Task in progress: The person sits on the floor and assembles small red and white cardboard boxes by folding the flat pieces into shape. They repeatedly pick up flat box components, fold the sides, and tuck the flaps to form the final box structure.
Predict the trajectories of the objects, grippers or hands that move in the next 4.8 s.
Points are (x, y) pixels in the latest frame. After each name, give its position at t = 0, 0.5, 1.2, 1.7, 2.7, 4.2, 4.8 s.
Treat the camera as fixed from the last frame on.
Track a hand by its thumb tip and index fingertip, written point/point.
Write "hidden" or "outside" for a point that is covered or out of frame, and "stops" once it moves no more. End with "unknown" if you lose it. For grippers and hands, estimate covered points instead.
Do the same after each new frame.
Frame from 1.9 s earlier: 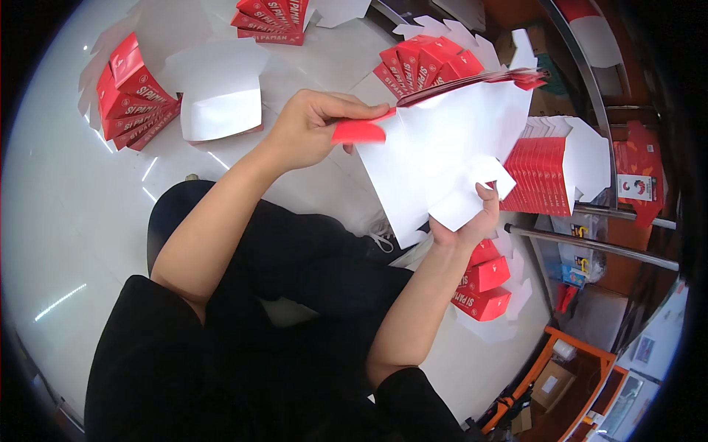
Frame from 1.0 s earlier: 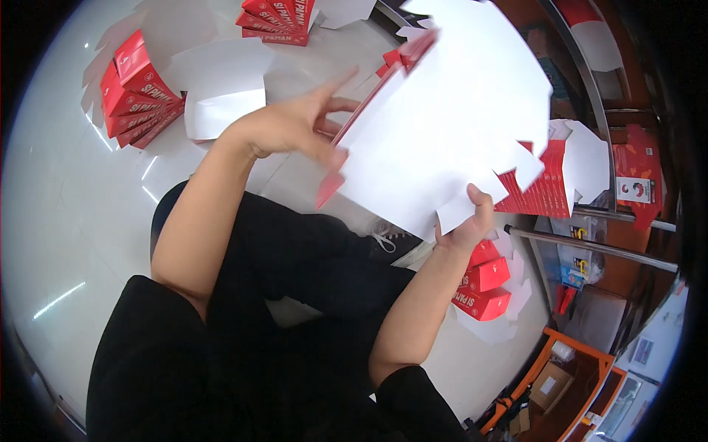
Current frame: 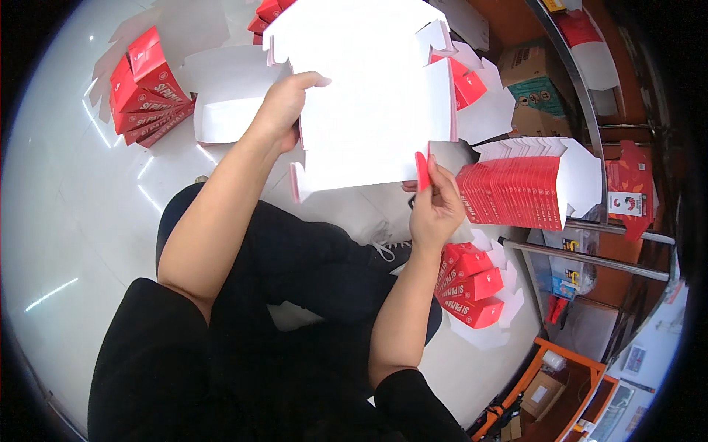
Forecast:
stack of flat box blanks: (371, 99) (382, 110) (357, 132) (340, 149) (380, 204) stops
red and white cardboard box: hidden hidden hidden hidden (399, 163) (386, 96) (416, 135)
left hand: (327, 78)/(332, 82) (344, 80)/(343, 76) (323, 122)/(321, 120) (291, 138)/(283, 120) (380, 171)/(378, 139) (323, 85)/(310, 60) (372, 143)/(365, 102)
right hand: (423, 175)/(429, 157) (393, 189)/(401, 175) (418, 195)/(438, 177) (398, 183)/(417, 171) (430, 166)/(434, 157) (369, 176)/(376, 164) (393, 165)/(402, 162)

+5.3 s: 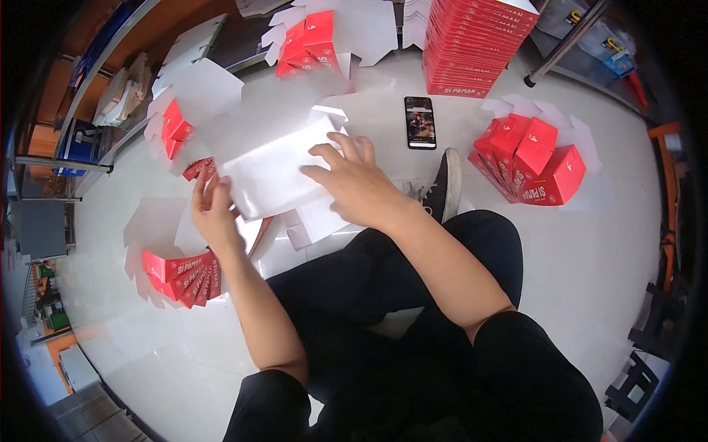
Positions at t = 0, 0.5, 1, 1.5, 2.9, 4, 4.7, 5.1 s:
red and white cardboard box: (271, 166) (313, 182) (318, 176) (317, 177) (298, 155) (287, 116) (222, 223) (222, 223)
left hand: (224, 178)/(211, 170) (289, 189)/(269, 166) (294, 177)/(274, 161) (296, 191)/(276, 162) (255, 186)/(218, 157) (340, 209)/(322, 182) (304, 224)/(265, 214) (257, 187)/(234, 168)
right hand: (329, 191)/(308, 166) (300, 179)/(288, 168) (318, 153)/(322, 150) (314, 148)/(317, 147) (298, 199)/(309, 199) (323, 160)/(321, 160) (285, 220)/(280, 207) (323, 203)/(334, 205)

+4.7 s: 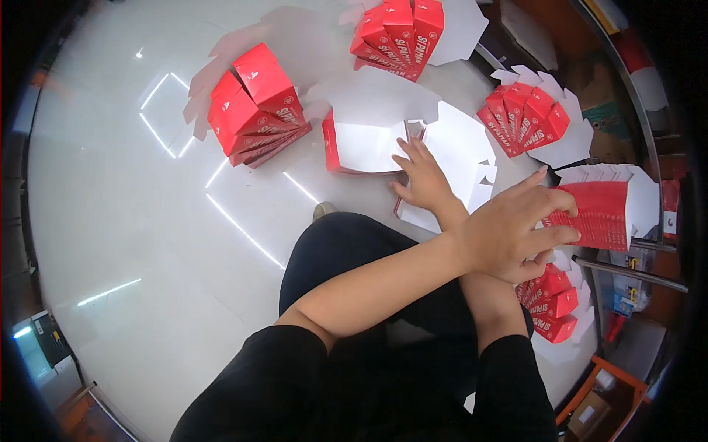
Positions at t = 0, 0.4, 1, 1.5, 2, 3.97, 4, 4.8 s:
red and white cardboard box: hidden hidden (500, 205) (513, 198) (505, 200) (528, 155) (529, 160) (523, 168)
left hand: (543, 253)/(572, 243) (526, 188)/(532, 159) (506, 194)/(478, 216) (489, 203)/(481, 191) (493, 207)/(495, 167) (489, 156)/(466, 114) (492, 164)/(472, 122) (493, 167)/(483, 125)
right hand: (397, 178)/(404, 164) (433, 198)/(434, 206) (517, 218)/(513, 219) (544, 209)/(541, 195) (517, 202)/(513, 195) (519, 213)/(525, 214) (523, 212)/(529, 214) (496, 218)/(506, 206)

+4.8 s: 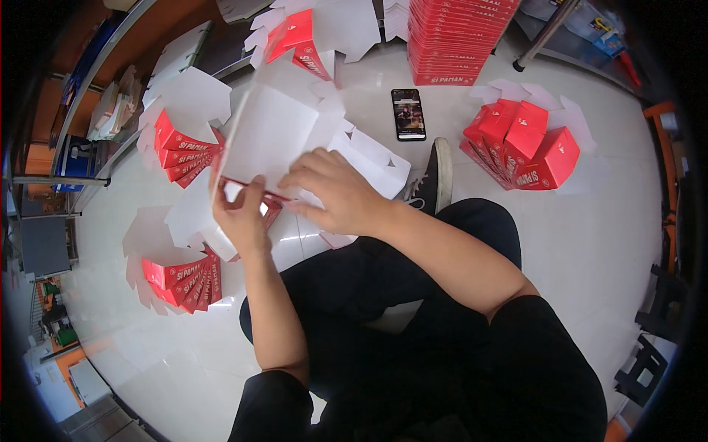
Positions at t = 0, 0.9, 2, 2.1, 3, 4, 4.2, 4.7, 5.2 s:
red and white cardboard box: (277, 138) (286, 138) (309, 161) (309, 161) (297, 163) (302, 140) (302, 129) (320, 79) (216, 174)
left hand: (257, 177)/(225, 164) (285, 188)/(254, 163) (296, 178)/(267, 154) (296, 177)/(266, 155) (275, 177)/(242, 148) (292, 177)/(260, 145) (296, 176)/(264, 146) (304, 180)/(280, 145) (274, 267)/(264, 263)
right hand: (299, 202)/(287, 190) (296, 194)/(294, 180) (312, 155)/(328, 130) (312, 154)/(330, 130) (306, 207)/(312, 184) (301, 188)/(304, 151) (296, 191)/(297, 150) (327, 148)/(329, 144) (260, 206)/(254, 204)

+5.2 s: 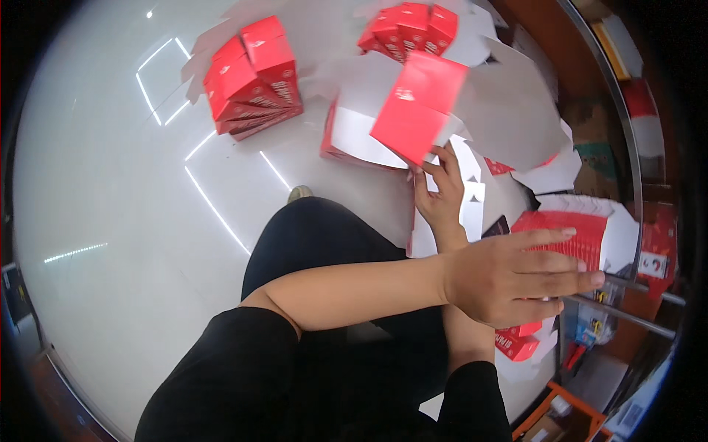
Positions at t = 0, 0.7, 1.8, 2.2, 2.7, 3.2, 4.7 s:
red and white cardboard box: (442, 110) (386, 107) stops
red and white cardboard box: hidden (437, 204) (488, 220) (477, 213) (493, 230) (502, 222) (514, 230)
left hand: (548, 308)/(549, 302) (515, 251)/(512, 239) (472, 197)/(468, 194) (475, 190)/(474, 184) (480, 218)/(483, 205) (492, 204)/(498, 190) (492, 212)/(516, 177)
right hand: (420, 167)/(422, 162) (434, 218)/(443, 218) (487, 231)/(488, 243) (513, 219)/(501, 215) (524, 226)/(518, 218) (517, 222)/(512, 218) (501, 228)/(492, 217)

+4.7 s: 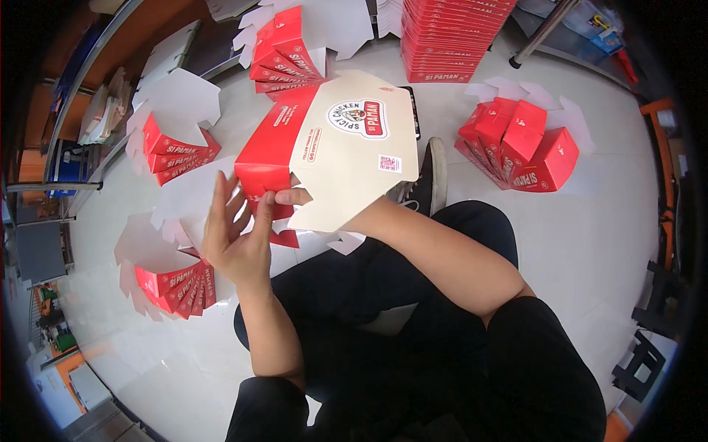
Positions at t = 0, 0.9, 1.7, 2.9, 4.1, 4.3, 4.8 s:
red and white cardboard box: (310, 155) (243, 139) (267, 128) (256, 168) (298, 174) (305, 178) (307, 183)
left hand: (266, 194)/(219, 172) (217, 193)/(193, 182) (245, 188)/(212, 177) (186, 201)/(174, 182) (272, 208)/(252, 172) (272, 205)/(251, 166) (294, 200)/(261, 161)
right hand: (276, 197)/(279, 189) (303, 219)/(286, 182) (297, 183)/(301, 175) (311, 187)/(305, 174) (298, 170)/(295, 157) (296, 168)/(299, 159) (301, 171)/(308, 161)

